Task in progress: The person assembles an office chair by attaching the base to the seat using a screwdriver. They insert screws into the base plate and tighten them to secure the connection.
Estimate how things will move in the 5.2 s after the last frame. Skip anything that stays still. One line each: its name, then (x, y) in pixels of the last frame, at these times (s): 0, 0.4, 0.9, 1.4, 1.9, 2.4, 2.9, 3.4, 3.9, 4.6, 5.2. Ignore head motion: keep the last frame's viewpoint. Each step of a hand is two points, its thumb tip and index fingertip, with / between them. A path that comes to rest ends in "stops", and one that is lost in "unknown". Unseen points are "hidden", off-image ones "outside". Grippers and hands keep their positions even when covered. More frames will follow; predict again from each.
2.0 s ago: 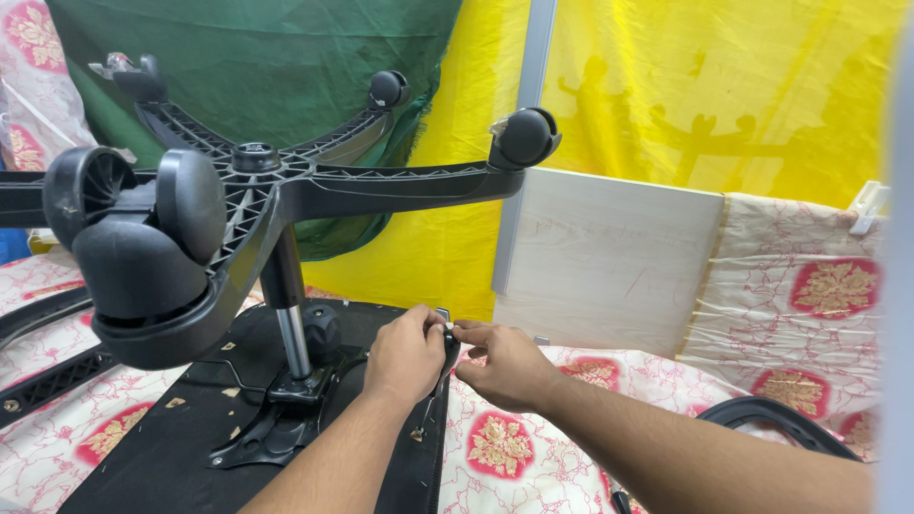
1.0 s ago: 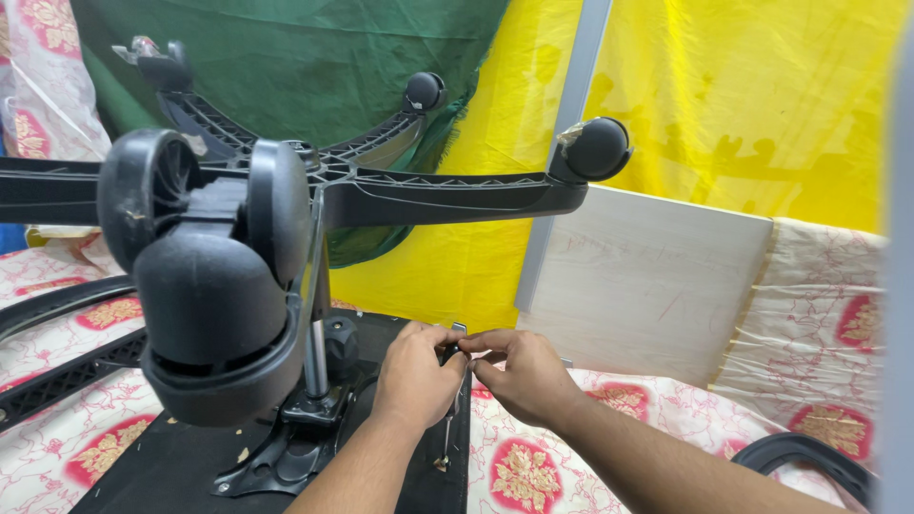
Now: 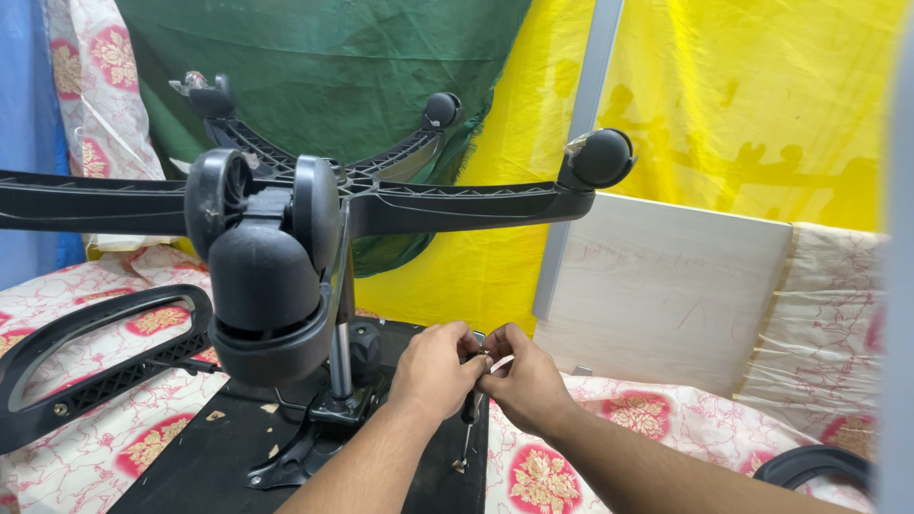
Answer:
left hand: (485, 362)/(470, 352) (478, 360)/(486, 354) (480, 366)/(480, 356) (479, 369)/(477, 358) (473, 365)/(474, 353) (478, 357)/(471, 346) (484, 360)/(462, 336) (468, 357)/(471, 335) (485, 355)/(475, 347) (494, 355)/(481, 350) (484, 343)/(470, 321)
right hand: (476, 375)/(489, 351) (474, 379)/(470, 354) (473, 382)/(470, 360) (470, 384)/(477, 358) (470, 382)/(464, 355) (467, 377)/(470, 338) (464, 382)/(472, 363) (468, 369)/(463, 343) (461, 375)/(478, 360) (462, 382)/(480, 362) (464, 380)/(466, 366)

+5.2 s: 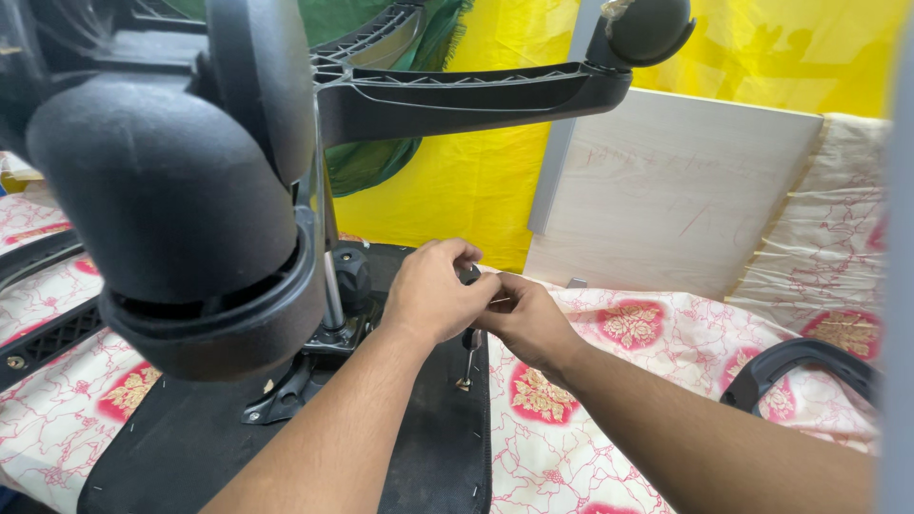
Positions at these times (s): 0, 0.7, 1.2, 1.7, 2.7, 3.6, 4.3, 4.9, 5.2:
left hand: (487, 277)/(470, 254) (498, 293)/(469, 274) (494, 291)/(469, 261) (489, 286)/(469, 258) (494, 291)/(477, 257) (491, 293)/(483, 264) (500, 300)/(480, 270) (490, 287)/(472, 279) (482, 286)/(475, 272)
right hand: (467, 317)/(466, 302) (466, 324)/(477, 309) (466, 325)/(473, 305) (463, 323)/(466, 309) (460, 327)/(464, 310) (465, 318)/(469, 290) (468, 321)/(463, 303) (475, 302)/(466, 285) (466, 307)/(475, 283)

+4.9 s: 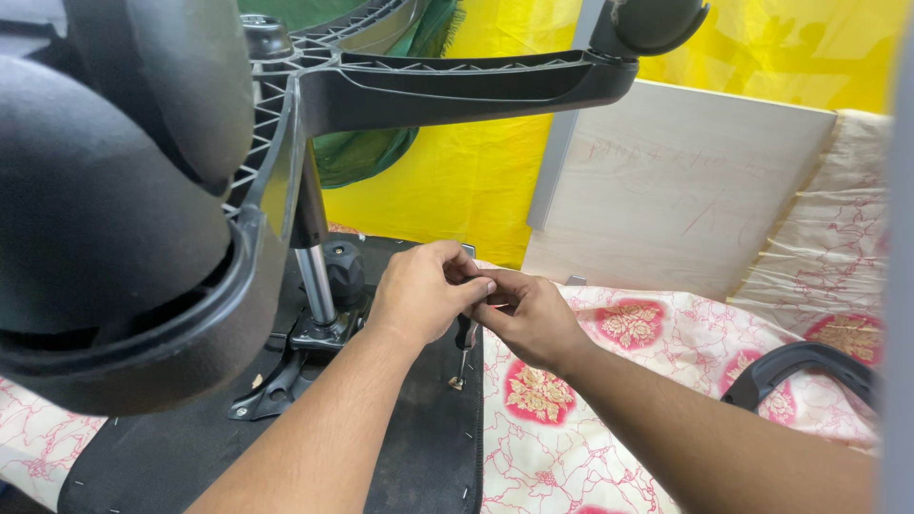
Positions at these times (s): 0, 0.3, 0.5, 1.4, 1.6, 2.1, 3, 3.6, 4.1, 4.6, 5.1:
black-handled screwdriver: (466, 331) (463, 327) (461, 329) (458, 328) (458, 331) (487, 318) (531, 381) (673, 436) (751, 456) (754, 442) (769, 438)
left hand: (488, 287)/(469, 278) (479, 286)/(473, 271) (477, 286)/(476, 273) (474, 280)/(468, 267) (471, 283)/(470, 267) (437, 323)/(433, 294) (520, 360)/(521, 381) (624, 409)/(616, 402) (654, 435)/(656, 425) (653, 422)/(647, 422) (679, 431)/(666, 419)
right hand: (472, 303)/(464, 284) (463, 307)/(473, 282) (459, 304)/(481, 287) (460, 301)/(466, 284) (458, 304)/(470, 285) (497, 282)/(510, 279) (544, 396)/(521, 374) (647, 436)/(650, 446) (725, 450)/(722, 460) (730, 438)/(725, 445) (745, 431)/(739, 441)

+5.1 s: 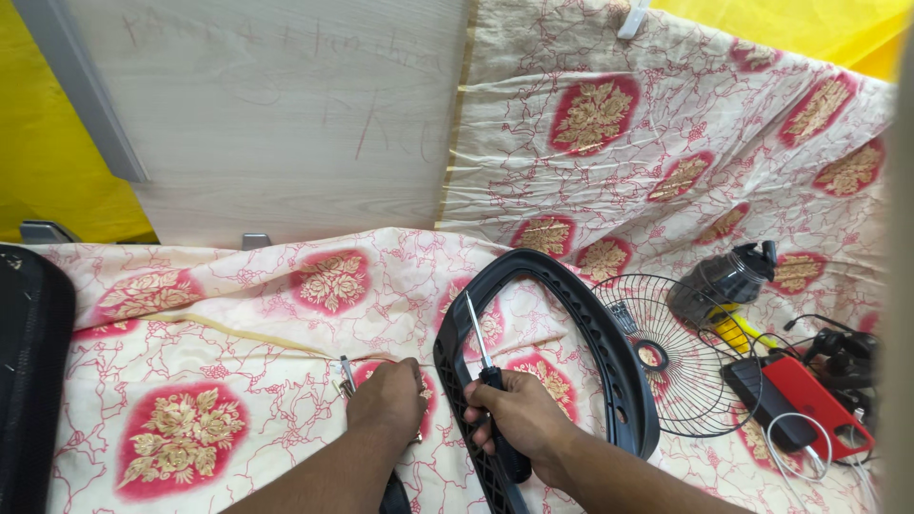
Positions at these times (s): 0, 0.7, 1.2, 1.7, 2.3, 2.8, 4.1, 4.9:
black-handled screwdriver: (494, 388) (446, 373) (370, 394) (337, 413) (77, 395) outside (80, 397) (150, 405)
black office chair seat with wheeled base: (21, 364) (21, 364) (21, 364) (21, 364) (21, 364) outside outside outside
small metal screw: hidden (401, 377) (322, 415) (291, 442) outside outside (18, 434) (107, 439)
left hand: (422, 398)/(412, 385) (400, 387)/(397, 364) (329, 426)/(329, 397) (260, 468)/(239, 412) outside outside outside outside
right hand: (471, 390)/(469, 400) (421, 366)/(420, 386) (338, 398)/(334, 411) (293, 427)/(300, 434) (2, 415)/(21, 406) outside (15, 428)/(25, 419) (109, 423)/(111, 425)

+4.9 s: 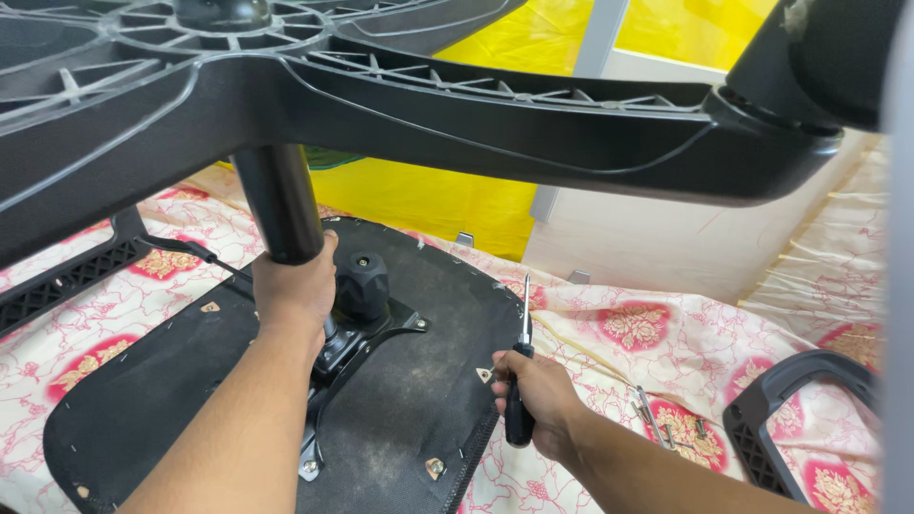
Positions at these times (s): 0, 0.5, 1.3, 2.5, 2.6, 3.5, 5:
black-handled screwdriver: (523, 360) (522, 365) (513, 368) (524, 364) (525, 362) (505, 345) (551, 331)
left hand: (335, 237)/(326, 253) (376, 358)/(338, 344) (467, 351)/(460, 336) (584, 119)/(577, 198) (587, 135)/(574, 202) (477, 378)/(473, 362) (487, 384)/(478, 376)
right hand: (501, 362)/(495, 363) (498, 375)/(496, 372) (491, 377)/(490, 382) (498, 369)/(501, 382) (499, 370)/(501, 381) (489, 370)/(494, 368) (561, 331)/(563, 307)

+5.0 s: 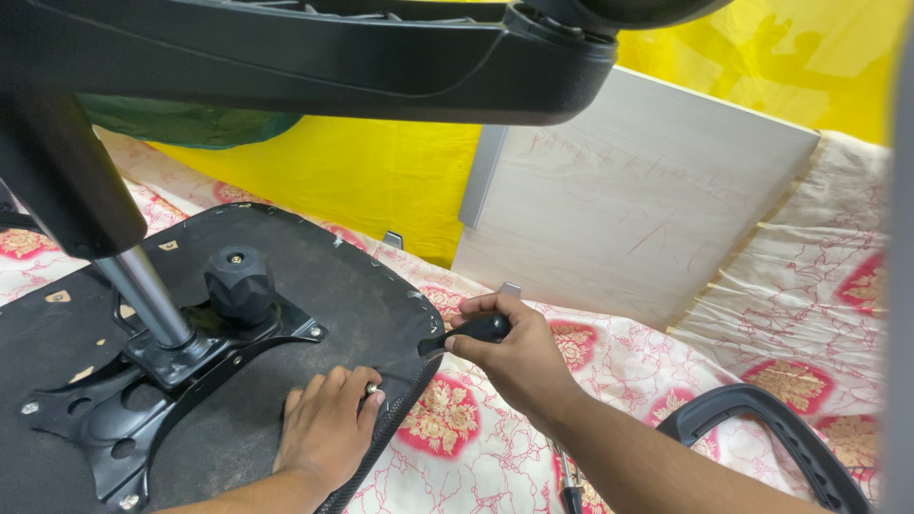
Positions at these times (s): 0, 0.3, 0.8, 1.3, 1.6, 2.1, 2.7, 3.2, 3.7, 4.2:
black-handled screwdriver: (440, 344) (434, 340) (425, 348) (424, 343) (416, 332) (420, 331) (413, 323) (414, 325) (409, 315) (402, 314)
right hand: (448, 344)/(458, 317) (444, 322)/(463, 290) (418, 328)/(443, 273) (413, 321)/(436, 274) (405, 306)/(429, 261) (409, 306)/(431, 264) (404, 298)/(425, 250) (409, 297)/(429, 251) (408, 288)/(428, 245) (405, 292)/(420, 242)

